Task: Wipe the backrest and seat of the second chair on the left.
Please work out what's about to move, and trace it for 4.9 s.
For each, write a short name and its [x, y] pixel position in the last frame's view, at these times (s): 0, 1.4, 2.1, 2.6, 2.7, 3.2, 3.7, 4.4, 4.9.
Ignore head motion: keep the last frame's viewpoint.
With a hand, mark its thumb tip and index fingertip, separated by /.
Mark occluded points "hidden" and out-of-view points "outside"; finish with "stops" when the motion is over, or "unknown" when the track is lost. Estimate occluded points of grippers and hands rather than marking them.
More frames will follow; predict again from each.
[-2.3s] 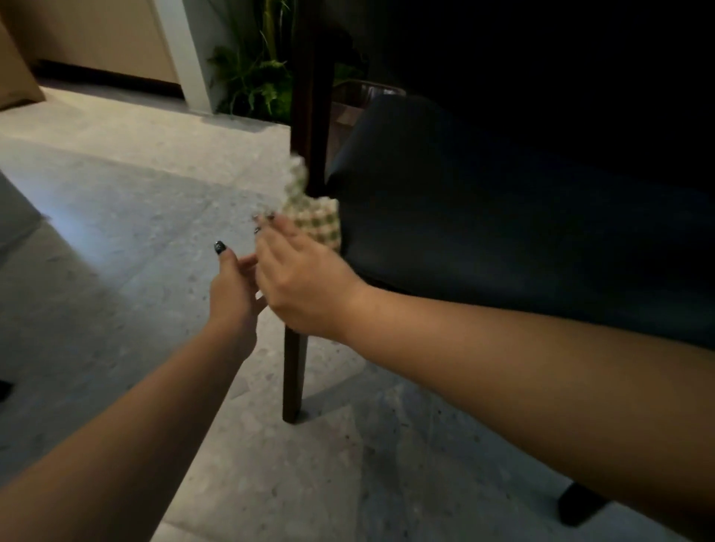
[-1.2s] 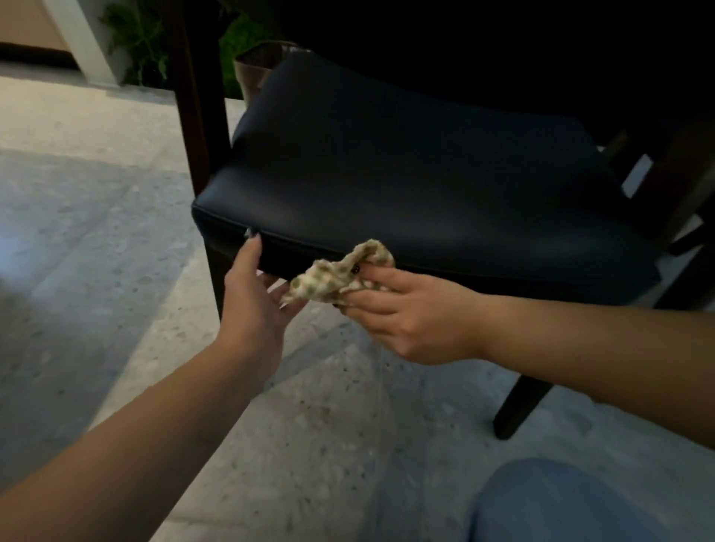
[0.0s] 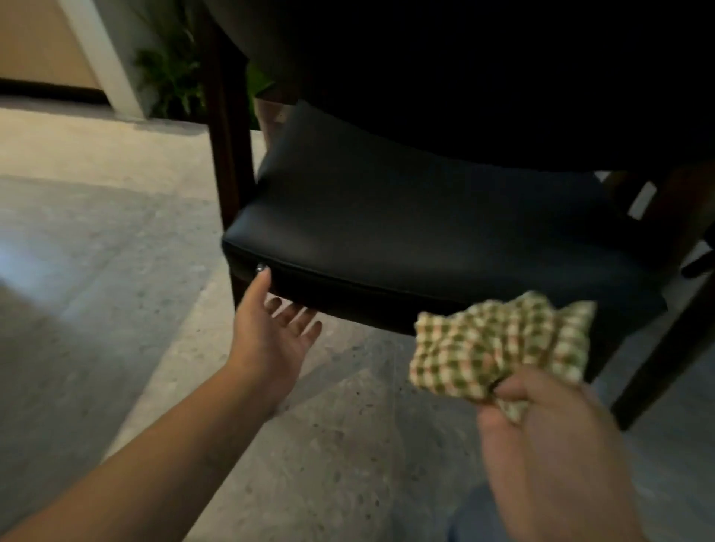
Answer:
green checkered cloth: [503, 349] [314, 302] [358, 289] [329, 315] [335, 305] [296, 315] [273, 278] [250, 227] [269, 234]
left hand: [276, 269]/[291, 287] [289, 291]/[283, 281] [349, 383]/[348, 271] [285, 258]/[308, 261] [307, 289]/[310, 263] [257, 265]/[248, 214] [230, 245]/[239, 229] [200, 246]/[206, 231] [192, 219]/[203, 207]
right hand: [480, 369]/[476, 374] [336, 241]/[307, 271] [401, 215]/[376, 224] [356, 297]/[353, 266] [356, 294]/[358, 262] [317, 305]/[311, 242] [252, 247]/[271, 220] [243, 272]/[229, 201] [293, 244]/[258, 205]

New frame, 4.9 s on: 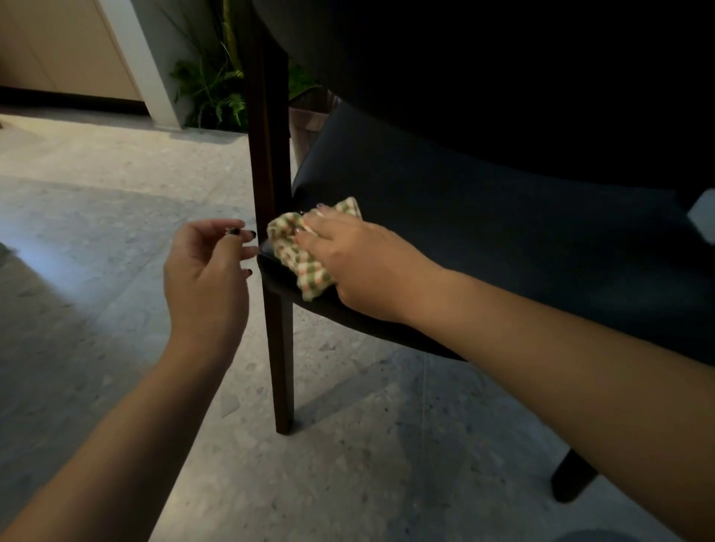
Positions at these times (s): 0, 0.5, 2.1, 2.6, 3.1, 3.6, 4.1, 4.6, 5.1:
green checkered cloth: [304, 248] [569, 310] [685, 367] [688, 310] [691, 266] [629, 190] [662, 325] outside [588, 372]
left hand: [227, 233]/[238, 221] [534, 286]/[525, 231] outside unknown
right hand: [328, 259]/[292, 217] [607, 342]/[573, 284] [664, 364]/[664, 348] unknown

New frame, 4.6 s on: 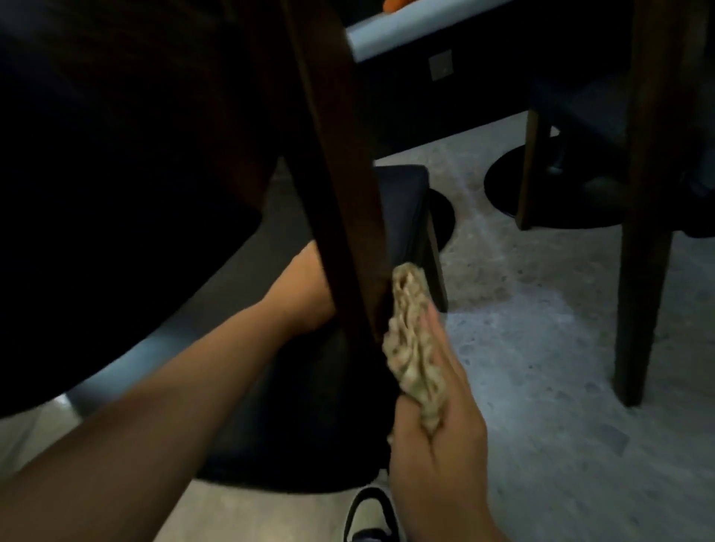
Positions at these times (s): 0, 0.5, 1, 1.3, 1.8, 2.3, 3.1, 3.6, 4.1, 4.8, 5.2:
green checkered cloth: [411, 344] [298, 410] [104, 422] outside hidden outside [107, 293] [195, 228] [228, 198] [302, 176] [407, 166]
left hand: [350, 284]/[352, 250] [223, 376]/[234, 323] [68, 467]/[44, 425] outside outside outside [79, 280]/[97, 290] [124, 250]/[130, 247] [173, 219]/[191, 207] [216, 240]/[266, 183] [228, 245]/[269, 182]
right hand: [401, 370]/[396, 308] [289, 448]/[276, 396] [92, 459]/[105, 401] outside unknown

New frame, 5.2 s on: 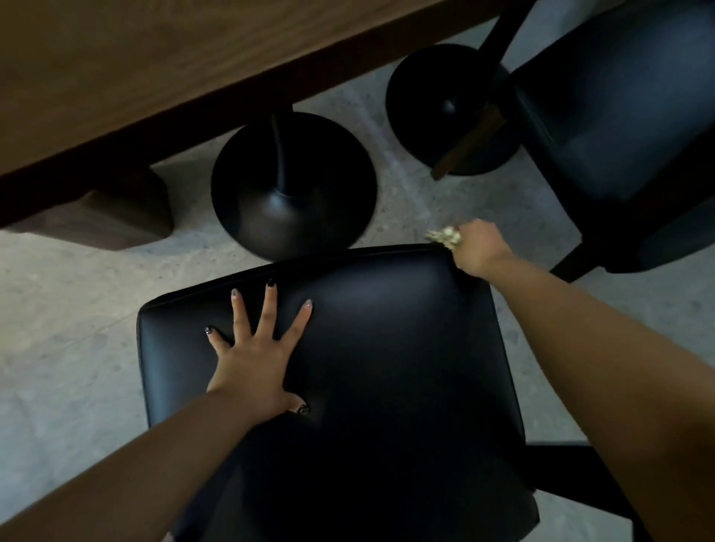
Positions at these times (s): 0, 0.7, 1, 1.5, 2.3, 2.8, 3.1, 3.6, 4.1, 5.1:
green checkered cloth: [446, 236] [356, 265] [124, 342] [190, 318] [204, 504] [240, 335] [231, 365] [259, 461] [236, 412] [461, 277]
left hand: [311, 404]/[305, 298] [166, 407]/[125, 321] [130, 443]/[70, 371] [162, 468]/[135, 370] [165, 454]/[145, 368] [193, 478]/[172, 354] [192, 479]/[171, 355] [192, 479]/[173, 356] [204, 448]/[174, 325] [244, 418]/[261, 308]
right hand: [461, 252]/[460, 250] [339, 298]/[348, 261] [106, 383]/[100, 346] [206, 343]/[191, 315] [221, 519]/[198, 506] [255, 344]/[243, 331] [248, 392]/[228, 366] [263, 493]/[242, 460] [252, 428]/[234, 406] [463, 318]/[455, 273]

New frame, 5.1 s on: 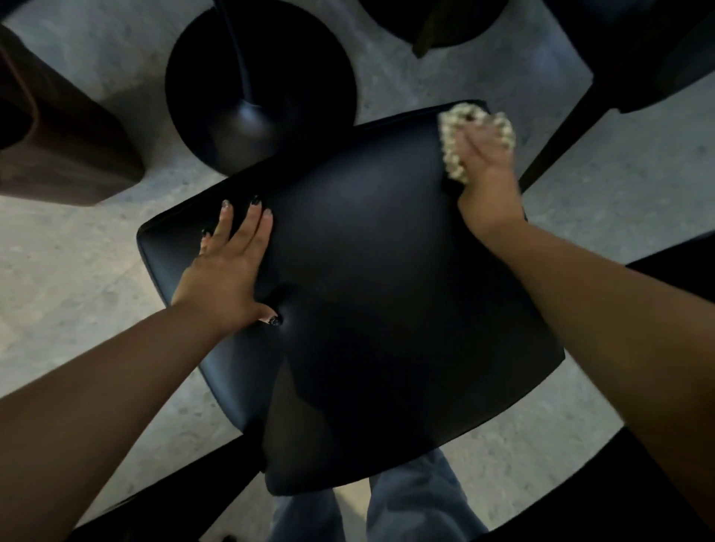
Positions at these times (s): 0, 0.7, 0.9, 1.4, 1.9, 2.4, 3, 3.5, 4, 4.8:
green checkered cloth: [471, 136] [489, 206] [503, 223] [440, 245] [364, 283] [498, 149] [493, 235] [426, 304] [515, 305] [498, 361]
left hand: [277, 319]/[265, 207] [277, 317]/[263, 207] [277, 319]/[263, 207] [277, 317]/[263, 208] [277, 319]/[263, 208] [278, 317]/[262, 208] [277, 318]/[262, 208] [386, 271]/[377, 251] [458, 257]/[498, 248] [457, 297]/[487, 305]
right hand: [478, 181]/[464, 134] [488, 252]/[483, 203] [469, 255]/[507, 208] [439, 266]/[428, 231] [368, 323]/[351, 280] [462, 164]/[491, 142] [473, 279]/[500, 223] [454, 293]/[419, 277] [562, 304]/[560, 291] [660, 260]/[601, 298]

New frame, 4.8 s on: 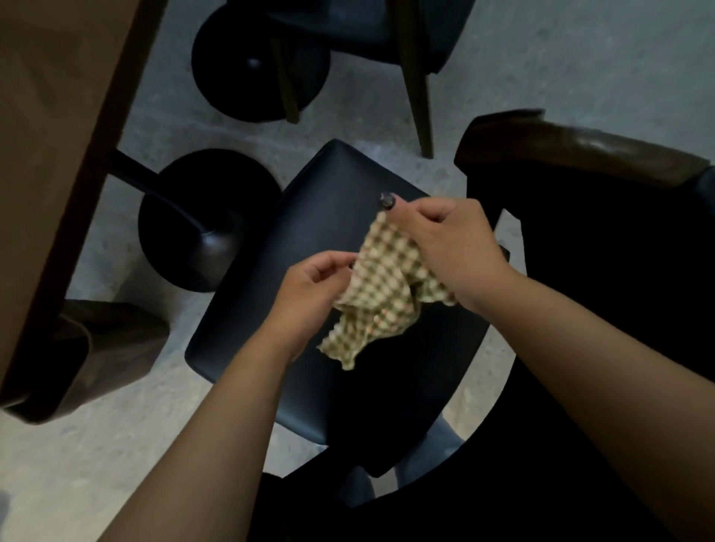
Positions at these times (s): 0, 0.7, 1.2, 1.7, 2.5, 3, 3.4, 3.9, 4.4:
green checkered cloth: [380, 288] [325, 287] [368, 292] [440, 233] [451, 289] [432, 308] [461, 255] [468, 308] [445, 276]
left hand: [354, 271]/[367, 265] [320, 264]/[323, 253] [353, 295]/[337, 296] [437, 240]/[439, 224] [457, 337]/[481, 335] [340, 376]/[369, 312] [334, 375]/[365, 300] stops
right hand: [387, 203]/[386, 231] [378, 178]/[382, 208] [394, 279]/[390, 277] [499, 262]/[479, 239] [485, 331]/[477, 319] [434, 352]/[444, 297] [483, 267]/[491, 234] [450, 333]/[475, 316] [458, 295]/[459, 294]

